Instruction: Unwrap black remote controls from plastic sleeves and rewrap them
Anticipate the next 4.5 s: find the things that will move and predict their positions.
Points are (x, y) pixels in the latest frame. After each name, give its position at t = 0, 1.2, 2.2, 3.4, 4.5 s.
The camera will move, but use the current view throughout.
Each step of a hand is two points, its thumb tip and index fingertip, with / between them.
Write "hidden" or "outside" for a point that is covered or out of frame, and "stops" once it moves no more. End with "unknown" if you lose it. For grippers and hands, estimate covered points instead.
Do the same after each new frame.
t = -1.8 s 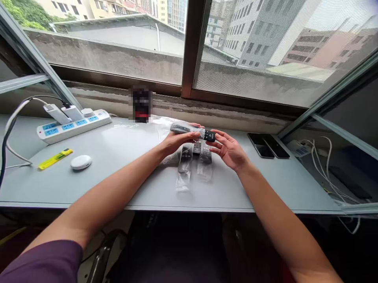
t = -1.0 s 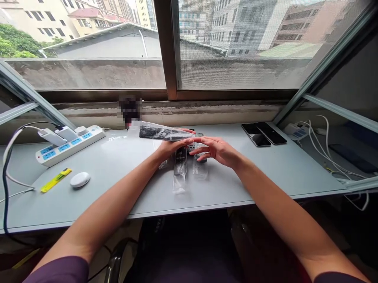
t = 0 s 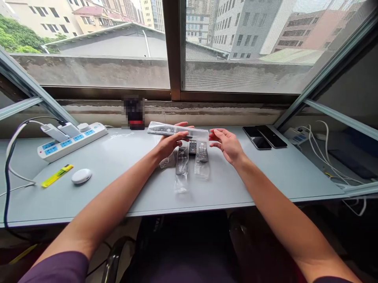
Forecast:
black remote control: (170, 131) (182, 113) (215, 149) (214, 155) (214, 155)
clear plastic sleeve: (178, 132) (181, 115) (217, 154) (217, 165) (217, 165)
black remote control: (193, 145) (193, 145) (193, 145) (189, 153) (189, 152)
clear plastic sleeve: (167, 161) (167, 161) (167, 161) (167, 161) (166, 151)
remote in clear plastic sleeve: (182, 165) (182, 165) (182, 165) (180, 162) (179, 157)
left hand: (188, 133)/(189, 124) (187, 123)/(188, 132) (203, 154)/(205, 148) (192, 137)/(192, 143) (165, 134)/(162, 136)
right hand: (212, 128)/(211, 132) (203, 138)/(202, 140) (209, 141)/(210, 133) (196, 151)/(194, 141) (199, 146)/(196, 141)

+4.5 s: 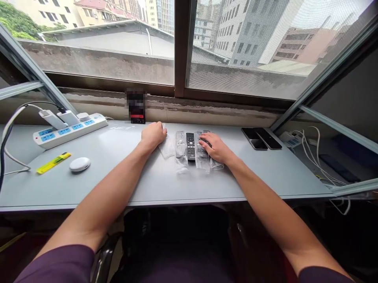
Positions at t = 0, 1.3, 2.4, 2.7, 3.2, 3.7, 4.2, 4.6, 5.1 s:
clear plastic sleeve: (165, 146) (179, 121) (175, 122) (178, 123) (178, 122) (173, 119) (172, 120) (172, 120) (177, 124)
left hand: (166, 130)/(163, 132) (180, 117)/(181, 120) (179, 122)/(178, 121) (183, 124)/(182, 124) (184, 123)/(181, 124) (183, 125)/(179, 121) (184, 125)/(179, 121) (185, 125)/(180, 121) (170, 116)/(175, 119)
right hand: (199, 143)/(197, 139) (196, 128)/(189, 132) (200, 133)/(195, 129) (199, 134)/(194, 133) (198, 135)/(194, 129) (201, 133)/(194, 128) (199, 134)/(194, 129) (195, 138)/(189, 134) (193, 143)/(187, 134)

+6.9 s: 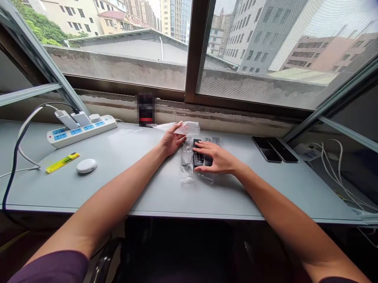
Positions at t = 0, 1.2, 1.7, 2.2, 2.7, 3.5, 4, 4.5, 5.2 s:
black remote control: (198, 155) (211, 140) (218, 136) (222, 134) (222, 133) (228, 133) (225, 133) (223, 138) (222, 140)
right hand: (196, 172)/(191, 150) (218, 130)/(208, 137) (214, 133)/(216, 133) (220, 127)/(216, 131) (226, 125)/(215, 129) (224, 125)/(219, 126) (232, 124)/(216, 127) (217, 127)/(218, 137) (226, 125)/(214, 133)

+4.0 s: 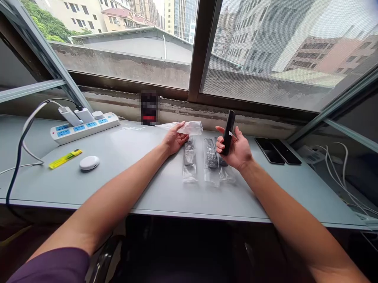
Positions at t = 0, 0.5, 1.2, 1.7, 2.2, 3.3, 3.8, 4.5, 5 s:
black remote control: (228, 133) (226, 139) (225, 140) (220, 140) (218, 142) (215, 144) (223, 141) stops
left hand: (185, 121)/(185, 124) (186, 122)/(185, 125) (187, 122)/(187, 125) (188, 123)/(187, 125) (190, 123)/(188, 126) stops
right hand: (236, 125)/(219, 127) (220, 128)/(221, 138) (229, 126)/(217, 133) (226, 123)/(214, 135) (223, 125)/(212, 138) (218, 130)/(208, 141) (223, 125)/(219, 137) (224, 129)/(217, 129) (223, 131)/(218, 132)

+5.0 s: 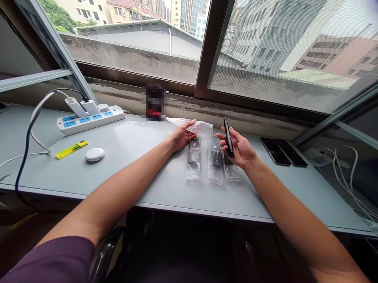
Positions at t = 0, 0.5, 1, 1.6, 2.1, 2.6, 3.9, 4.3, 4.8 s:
black remote control: (229, 138) (227, 135) (224, 136) (222, 139) (219, 142) (222, 139) (226, 133) stops
left hand: (197, 120)/(196, 123) (198, 119)/(196, 123) (199, 122)/(199, 125) (203, 125)/(202, 128) (206, 129)/(205, 132) (203, 126)/(202, 128) (200, 122)/(199, 125) (200, 122)/(199, 126) (202, 124)/(201, 128)
right hand: (229, 129)/(224, 129) (230, 128)/(225, 126) (227, 128)/(223, 131) (227, 127)/(215, 132) (225, 128)/(215, 138) (225, 129)/(217, 133) (226, 128)/(222, 131) (231, 127)/(222, 128) (224, 130)/(221, 132)

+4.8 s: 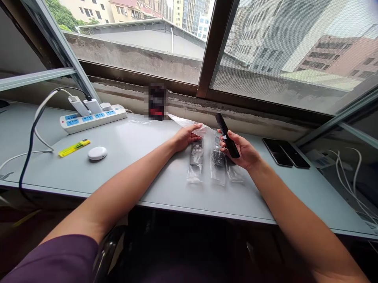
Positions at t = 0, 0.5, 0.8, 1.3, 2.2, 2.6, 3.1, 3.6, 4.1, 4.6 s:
right hand: (226, 130)/(223, 132) (233, 125)/(226, 131) (235, 126)/(225, 130) (234, 125)/(223, 131) (227, 127)/(217, 137) (228, 127)/(219, 135) (232, 126)/(222, 128) (231, 125)/(224, 133) (228, 127)/(221, 135) (227, 128)/(227, 133)

